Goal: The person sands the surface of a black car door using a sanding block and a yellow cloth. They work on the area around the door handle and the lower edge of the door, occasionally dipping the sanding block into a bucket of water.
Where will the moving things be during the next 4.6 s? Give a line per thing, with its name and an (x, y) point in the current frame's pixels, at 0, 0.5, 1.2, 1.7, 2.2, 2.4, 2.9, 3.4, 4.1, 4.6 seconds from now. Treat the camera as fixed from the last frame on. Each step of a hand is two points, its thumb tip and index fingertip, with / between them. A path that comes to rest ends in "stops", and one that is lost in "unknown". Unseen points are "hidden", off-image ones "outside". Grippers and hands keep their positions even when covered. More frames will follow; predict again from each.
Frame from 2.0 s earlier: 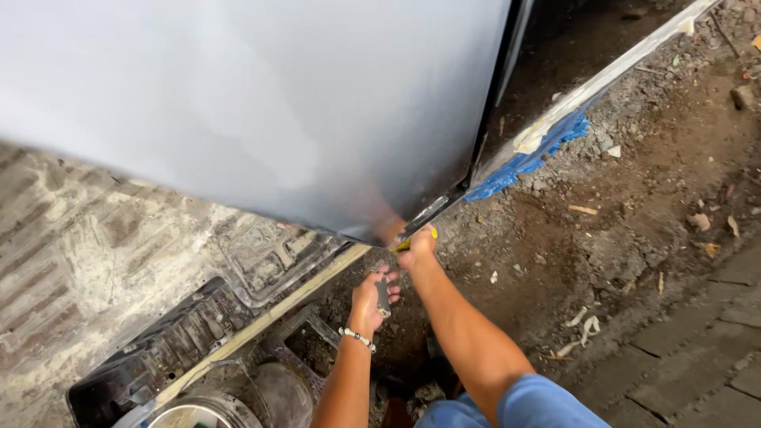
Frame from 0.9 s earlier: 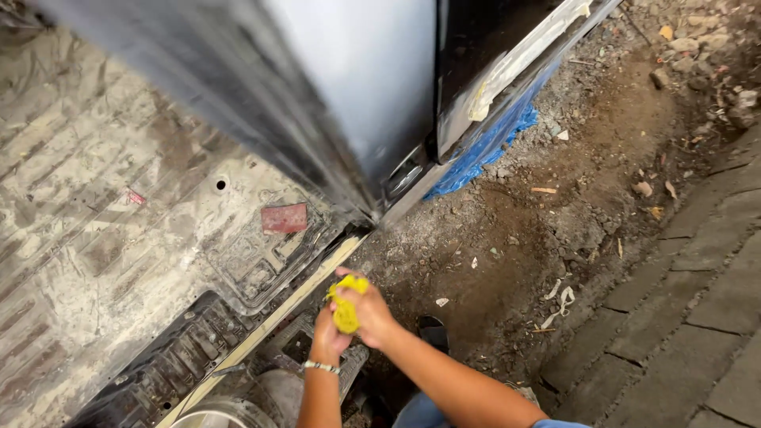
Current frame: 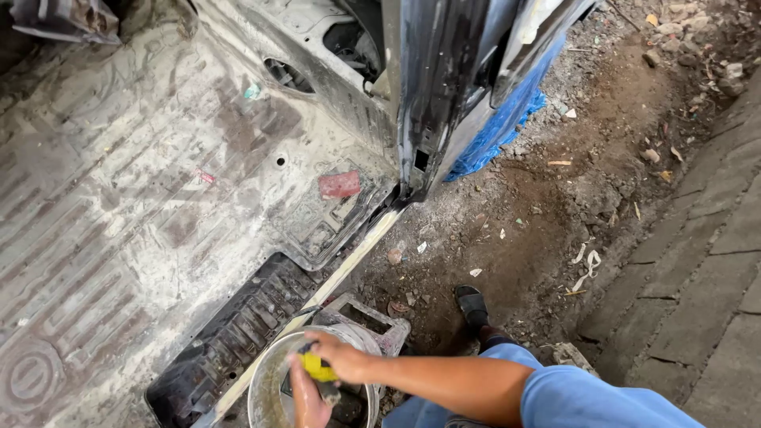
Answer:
yellow and grey cloth: (315, 365) (444, 226) (513, 120) (500, 134) (506, 125) stops
grey sanding block: hidden hidden (499, 126) (483, 124) (488, 119) (479, 128) (487, 125) (472, 131) (469, 138) (479, 134)
left hand: (294, 356)/(318, 347) (438, 211)/(439, 196) (522, 126)/(520, 111) (498, 143)/(505, 120) (506, 136)/(512, 110) (506, 136)/(513, 111) (506, 135)/(512, 112) (507, 129)/(513, 108) (505, 129)/(519, 113) (499, 127)/(506, 114)
right hand: (313, 351)/(306, 341) (448, 229)/(432, 222) (504, 130)/(497, 127) (487, 123)/(486, 124) (489, 115)/(489, 117) (490, 119)/(489, 121) (493, 119)/(491, 122) (481, 121)/(481, 122) (477, 129)/(477, 130) (483, 129)/(483, 130)

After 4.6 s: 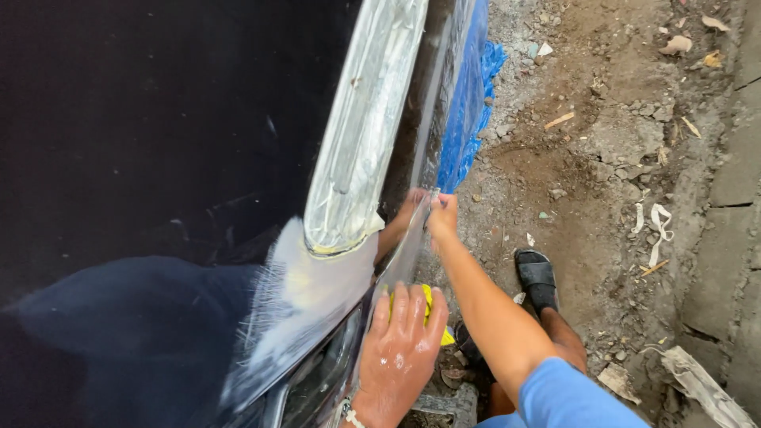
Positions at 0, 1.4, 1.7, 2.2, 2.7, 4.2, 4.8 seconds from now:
yellow and grey cloth: (433, 314) outside outside outside outside outside outside
grey sanding block: (432, 206) (383, 343) (366, 395) (356, 425) outside outside outside
left hand: (428, 323)/(430, 289) outside outside outside outside outside outside
right hand: (435, 197)/(435, 195) (381, 349)/(390, 330) (362, 389)/(371, 367) outside/(357, 427) outside outside outside

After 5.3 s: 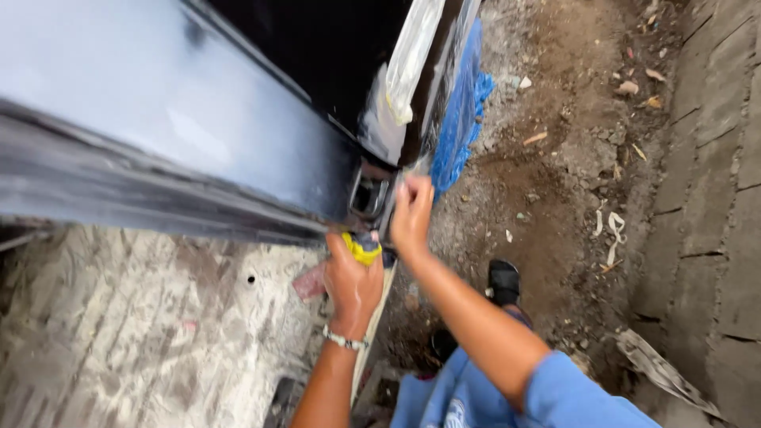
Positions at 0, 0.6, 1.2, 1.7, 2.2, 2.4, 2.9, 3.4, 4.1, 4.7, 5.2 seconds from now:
yellow and grey cloth: (364, 247) (369, 251) (389, 284) (400, 301) (346, 267) (355, 271) (347, 291) (340, 278) (341, 262) (346, 262) (350, 262)
grey sanding block: (401, 193) (392, 232) (409, 263) (412, 278) (424, 267) (424, 268) (403, 257) (388, 243) stops
left hand: (378, 235)/(344, 229) (387, 241)/(349, 236) (396, 290)/(386, 263) (382, 271)/(387, 269) (364, 252)/(355, 261) (371, 255)/(354, 265) (363, 275)/(350, 278) (360, 269)/(346, 269) (362, 254)/(347, 249) (370, 253)/(352, 252) (373, 255)/(354, 252)
right hand: (402, 191)/(408, 184) (387, 237)/(393, 229) (414, 253)/(402, 246) (412, 266)/(402, 261) (426, 254)/(418, 246) (424, 256)/(417, 248) (403, 255)/(402, 240) (388, 236)/(393, 225) (387, 242)/(395, 240) stops

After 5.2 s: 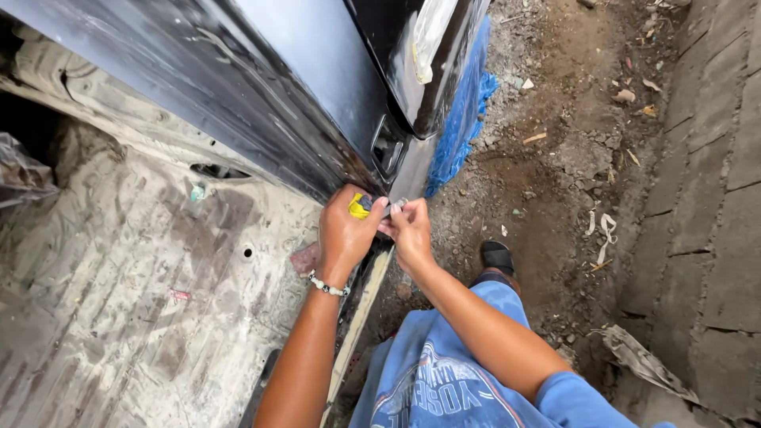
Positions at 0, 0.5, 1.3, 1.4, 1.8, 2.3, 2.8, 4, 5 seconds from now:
yellow and grey cloth: (360, 206) (362, 211) (357, 223) (365, 224) (330, 222) (367, 234) (362, 231) (376, 250) (364, 248)
grey sanding block: (395, 210) (399, 206) (384, 201) (384, 201) (381, 203) (382, 202) (381, 195) stops
left hand: (383, 200)/(365, 197) (383, 208)/(365, 204) (371, 208)/(364, 200) (371, 210)/(366, 201) (370, 210)/(360, 203) (375, 211)/(366, 210) (374, 205)/(362, 202) (389, 223)/(373, 214) (375, 214)/(371, 202)
right hand: (394, 208)/(402, 207) (403, 202)/(410, 204) (390, 193)/(400, 194) (392, 198)/(401, 200) (388, 200)/(399, 201) (388, 197)/(393, 198) (388, 192)/(393, 193) (386, 194)/(396, 179) (385, 208)/(390, 193)

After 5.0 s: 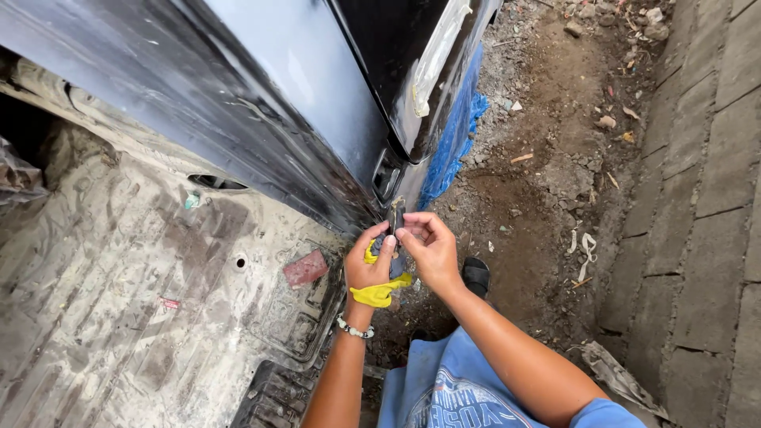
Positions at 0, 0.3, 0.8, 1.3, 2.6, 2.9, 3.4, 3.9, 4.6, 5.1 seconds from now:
yellow and grey cloth: (380, 271) (380, 272) (380, 271) (387, 274) (427, 269) (420, 256) (448, 250) (419, 247) (405, 179) (392, 181)
grey sanding block: (396, 219) (400, 219) (396, 220) (406, 232) (425, 228) (429, 222) (436, 214) (431, 221) (427, 225) (431, 213)
left hand: (392, 239)/(387, 226) (401, 242)/(394, 224) (401, 249)/(392, 226) (410, 258)/(398, 223) (432, 283)/(424, 247) (432, 253)/(391, 195) (460, 290)/(439, 221) (407, 234)/(409, 215) (422, 191)/(419, 167) (422, 193)/(412, 184)
right hand: (401, 233)/(405, 218) (405, 231)/(409, 220) (401, 232)/(404, 222) (410, 223)/(414, 225) (434, 225)/(430, 232) (431, 234)/(422, 229) (454, 227)/(447, 224) (441, 220)/(440, 229) (436, 212)/(425, 214) (434, 189)/(424, 190)

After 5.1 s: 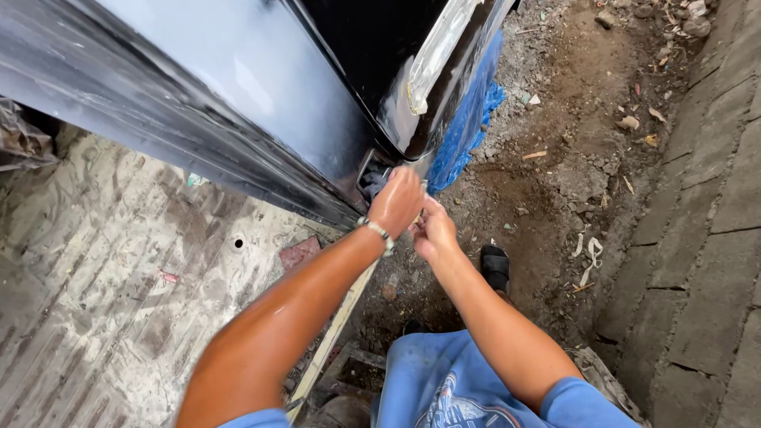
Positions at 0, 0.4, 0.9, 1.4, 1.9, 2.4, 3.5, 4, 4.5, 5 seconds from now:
yellow and grey cloth: (380, 183) (389, 207) (394, 209) (359, 234) (353, 229) (355, 225) (360, 225) (362, 227) (361, 229) (364, 236)
grey sanding block: (420, 218) (410, 186) (399, 194) (386, 202) (386, 209) (403, 184) (406, 174) (386, 212) (384, 212) (398, 208)
left hand: (411, 198)/(401, 187) (380, 225)/(383, 207) (396, 209)/(399, 198) (382, 236)/(380, 223) (369, 213)/(349, 216) (373, 215)/(351, 215) (374, 220)/(353, 215) (371, 223)/(354, 212) (372, 218)/(353, 213) (373, 225)/(357, 220)
right hand: (424, 193)/(414, 193) (408, 190)/(411, 192) (385, 203)/(396, 195) (384, 196)/(390, 198) (396, 195)/(398, 199) (405, 184)/(409, 185) (401, 179)/(407, 182) (382, 212)/(389, 213) (389, 201)/(394, 205) (406, 199)/(407, 201)

